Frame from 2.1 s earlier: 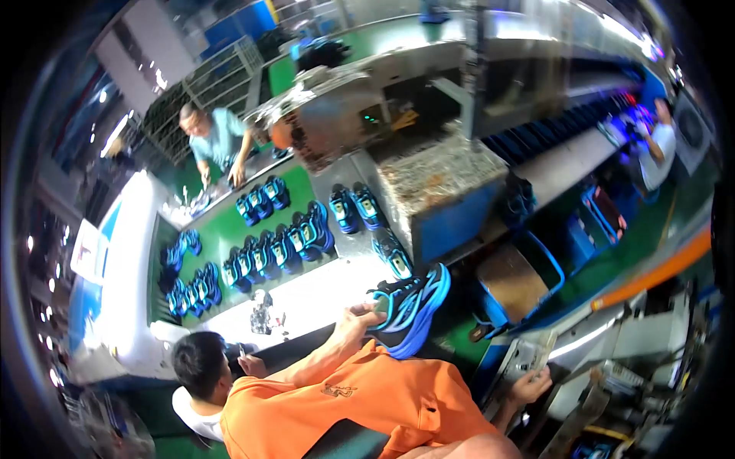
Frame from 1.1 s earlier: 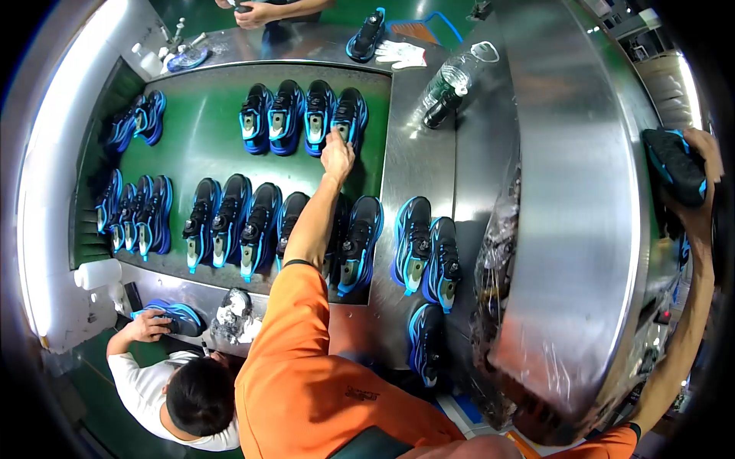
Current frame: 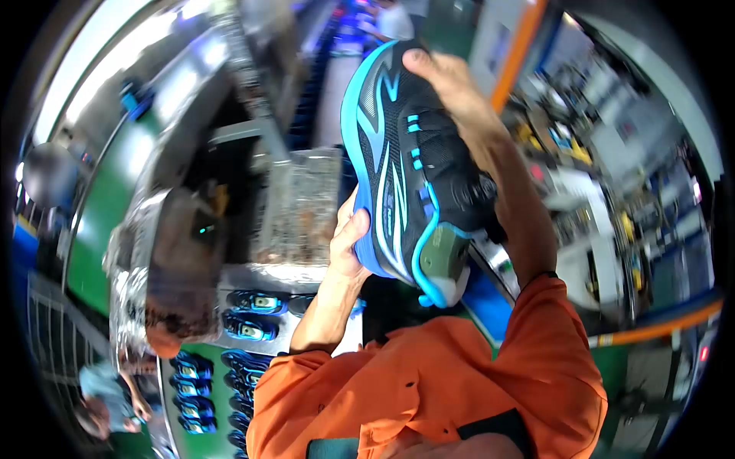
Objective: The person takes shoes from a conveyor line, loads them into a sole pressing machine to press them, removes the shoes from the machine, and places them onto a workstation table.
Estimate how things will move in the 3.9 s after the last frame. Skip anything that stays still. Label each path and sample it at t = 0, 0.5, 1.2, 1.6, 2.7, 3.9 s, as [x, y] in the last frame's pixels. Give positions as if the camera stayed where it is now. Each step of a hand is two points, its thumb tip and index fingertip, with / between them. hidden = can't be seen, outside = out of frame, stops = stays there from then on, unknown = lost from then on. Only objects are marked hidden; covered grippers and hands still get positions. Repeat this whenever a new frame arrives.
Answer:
black and blue sneaker: [411, 172] [595, 247] [633, 295] [612, 215] [598, 214] hidden
black and blue sneaker: hidden [642, 253] [599, 211] [594, 197] [443, 306] [171, 346]
black and blue sneaker: hidden hidden hidden hidden [106, 168] [95, 191]
left hand: [344, 213]/[381, 178] [577, 256]/[569, 234] [594, 221]/[590, 213] [568, 201]/[564, 198] [418, 336]/[409, 333] [193, 342]/[188, 350]
right hand: [412, 58]/[401, 64] [589, 264]/[599, 251] [635, 306]/[643, 312] [617, 214]/[623, 219] [510, 218]/[510, 210] [75, 188]/[64, 178]

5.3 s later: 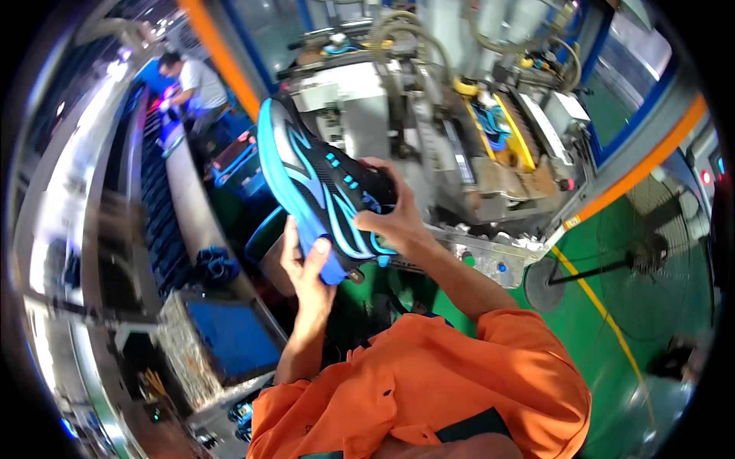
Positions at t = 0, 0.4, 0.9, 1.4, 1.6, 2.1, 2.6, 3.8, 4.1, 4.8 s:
black and blue sneaker: [322, 189] [528, 162] [547, 131] [451, 123] [448, 119] [439, 122] hidden hidden hidden hidden
black and blue sneaker: [494, 124] [494, 124] [449, 105] [311, 177] [286, 235] [320, 359] [286, 442] hidden hidden hidden
black and blue sneaker: hidden hidden hidden hidden hidden hidden [85, 386] [93, 393] [96, 395] [249, 274]
left hand: [323, 245]/[301, 209] [462, 128]/[454, 128] [440, 115]/[439, 119] [292, 210]/[290, 206] [280, 266]/[274, 266] [322, 381]/[323, 379] [287, 453]/[294, 455] unknown
right hand: [354, 222]/[359, 169] [534, 183]/[553, 166] [551, 128]/[566, 124] [446, 107]/[462, 99] [441, 109]/[458, 92] [370, 225]/[363, 221] [144, 296]/[140, 296] unknown

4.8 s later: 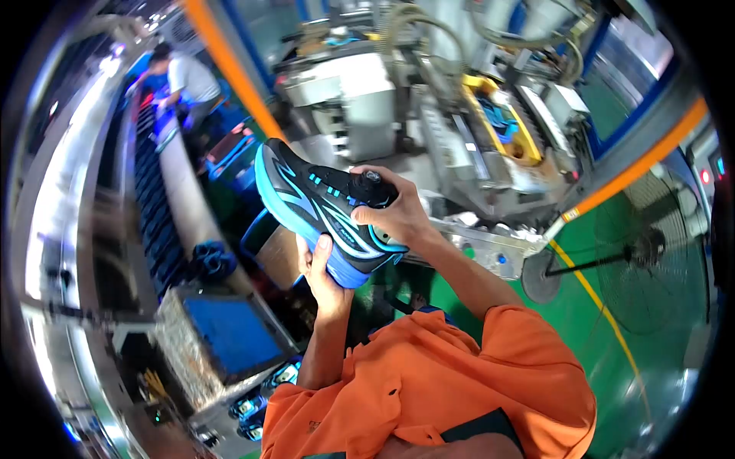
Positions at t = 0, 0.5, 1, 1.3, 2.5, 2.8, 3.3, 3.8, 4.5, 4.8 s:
black and blue sneaker: [325, 213] [521, 144] [523, 109] [449, 106] [423, 147] hidden hidden hidden hidden hidden
black and blue sneaker: [500, 118] [500, 118] [448, 80] [378, 131] [304, 405] [278, 410] [278, 401] stops
black and blue sneaker: hidden hidden hidden hidden hidden hidden [70, 401] [71, 397] hidden [111, 435]
left hand: [328, 235]/[314, 208] [461, 121]/[455, 123] [438, 114]/[436, 116] [352, 169]/[349, 164] [314, 415]/[317, 416] [297, 402]/[300, 412] [280, 403]/[268, 416] [288, 398]/[276, 408] [273, 409]/[262, 417] [187, 433]/[191, 396]
right hand: [358, 216]/[356, 176] [524, 171]/[539, 155] [533, 113]/[544, 107] [449, 101]/[463, 98] [310, 222]/[305, 216] [173, 300]/[168, 303] [69, 381]/[56, 361] [74, 393]/[58, 368] unknown

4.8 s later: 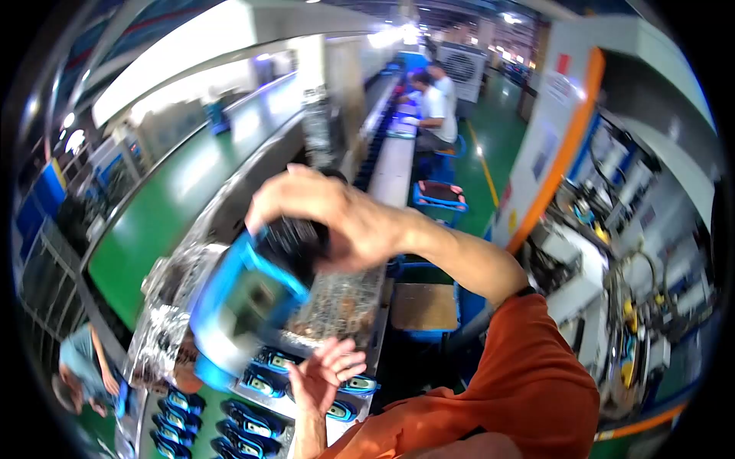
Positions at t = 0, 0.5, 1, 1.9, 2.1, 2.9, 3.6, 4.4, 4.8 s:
black and blue sneaker: [258, 293] [565, 326] [620, 379] [601, 323] [598, 325] hidden hidden hidden hidden
black and blue sneaker: hidden [609, 330] [609, 330] [560, 293] [531, 297] [397, 407] [192, 371] stops
black and blue sneaker: hidden hidden hidden hidden hidden [156, 183] [156, 183] [127, 214] [217, 228]
left hand: [294, 365]/[338, 343] [548, 346]/[546, 325] [609, 329]/[602, 326] [547, 300]/[542, 291] [520, 313]/[512, 306] [387, 431]/[382, 432] [196, 379]/[197, 385] [260, 386]/[260, 385] [288, 359]/[277, 312]
right hand: [305, 269]/[260, 231] [572, 350]/[576, 319] [618, 393]/[628, 391] [604, 315]/[612, 316] [600, 313]/[611, 315] [521, 298]/[524, 288] [127, 237]/[112, 235] [120, 221]/[105, 200] [257, 276]/[259, 201]

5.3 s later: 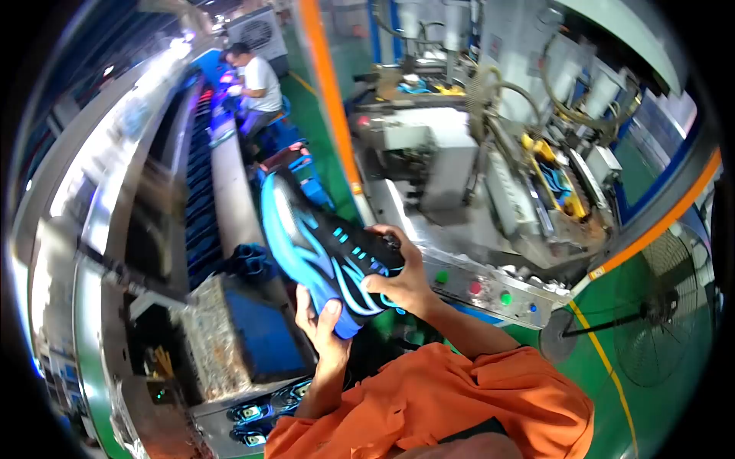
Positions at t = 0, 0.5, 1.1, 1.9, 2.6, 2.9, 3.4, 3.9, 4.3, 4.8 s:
black and blue sneaker: [557, 186] [557, 186] [502, 119] [361, 297] [318, 447] [302, 444] [286, 445] [308, 440] [308, 442] [324, 435]
black and blue sneaker: [327, 252] [555, 208] [558, 162] [497, 167] [497, 167] hidden hidden hidden hidden hidden
left hand: [337, 299]/[316, 262] [510, 180]/[499, 177] [477, 168]/[476, 170] [361, 328]/[353, 328] [336, 455]/[338, 456] [328, 438]/[328, 446] [297, 423]/[290, 440] [320, 404]/[311, 425] [317, 434]/[319, 455] [334, 422]/[341, 436]
right hand: [366, 277]/[374, 227] [561, 222]/[575, 213] [562, 158]/[573, 155] [461, 202]/[460, 193] [338, 358]/[298, 382] outside [217, 428]/outside [214, 341]/[230, 377] [248, 362]/[248, 400] [246, 332]/[255, 351]

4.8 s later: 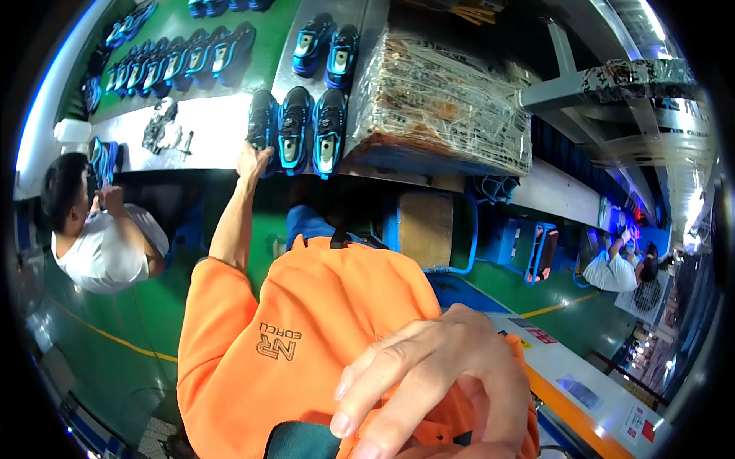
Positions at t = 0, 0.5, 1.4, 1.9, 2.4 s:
left hand: [271, 150]/[252, 145] [296, 224]/[286, 229] [299, 235]/[285, 240] [430, 154]/[466, 111] [428, 150]/[468, 106]
right hand: outside [478, 452]/[496, 443] [547, 449]/[571, 449] [518, 218]/[528, 203] [506, 202]/[507, 199]

